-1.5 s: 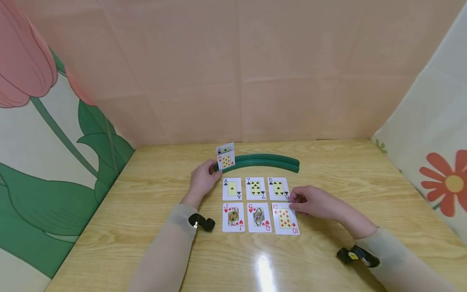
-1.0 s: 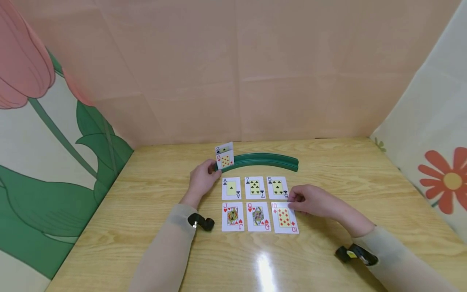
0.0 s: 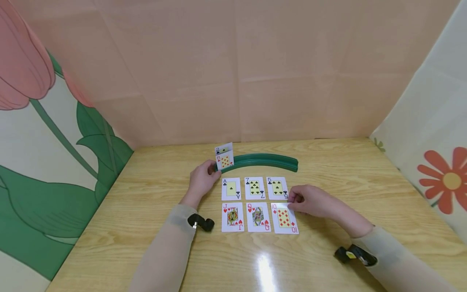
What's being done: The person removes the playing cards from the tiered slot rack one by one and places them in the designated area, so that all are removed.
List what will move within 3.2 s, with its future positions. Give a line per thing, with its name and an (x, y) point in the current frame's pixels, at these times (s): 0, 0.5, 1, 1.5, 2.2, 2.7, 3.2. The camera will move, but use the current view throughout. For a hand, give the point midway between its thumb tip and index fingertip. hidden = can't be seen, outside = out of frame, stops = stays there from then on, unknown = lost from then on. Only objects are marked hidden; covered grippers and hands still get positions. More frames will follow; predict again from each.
right hand: (297, 206) (297, 206) (297, 206) (297, 206) (296, 201) (283, 176) (272, 159)

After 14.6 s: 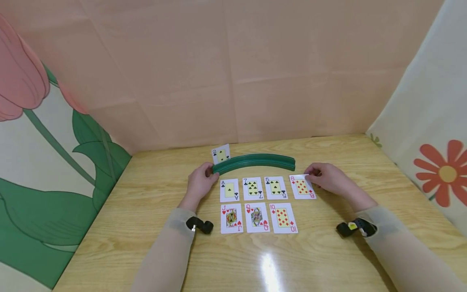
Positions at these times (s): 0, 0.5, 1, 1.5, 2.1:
right hand: (314, 176) (313, 176) (313, 176) (314, 174) (294, 157)

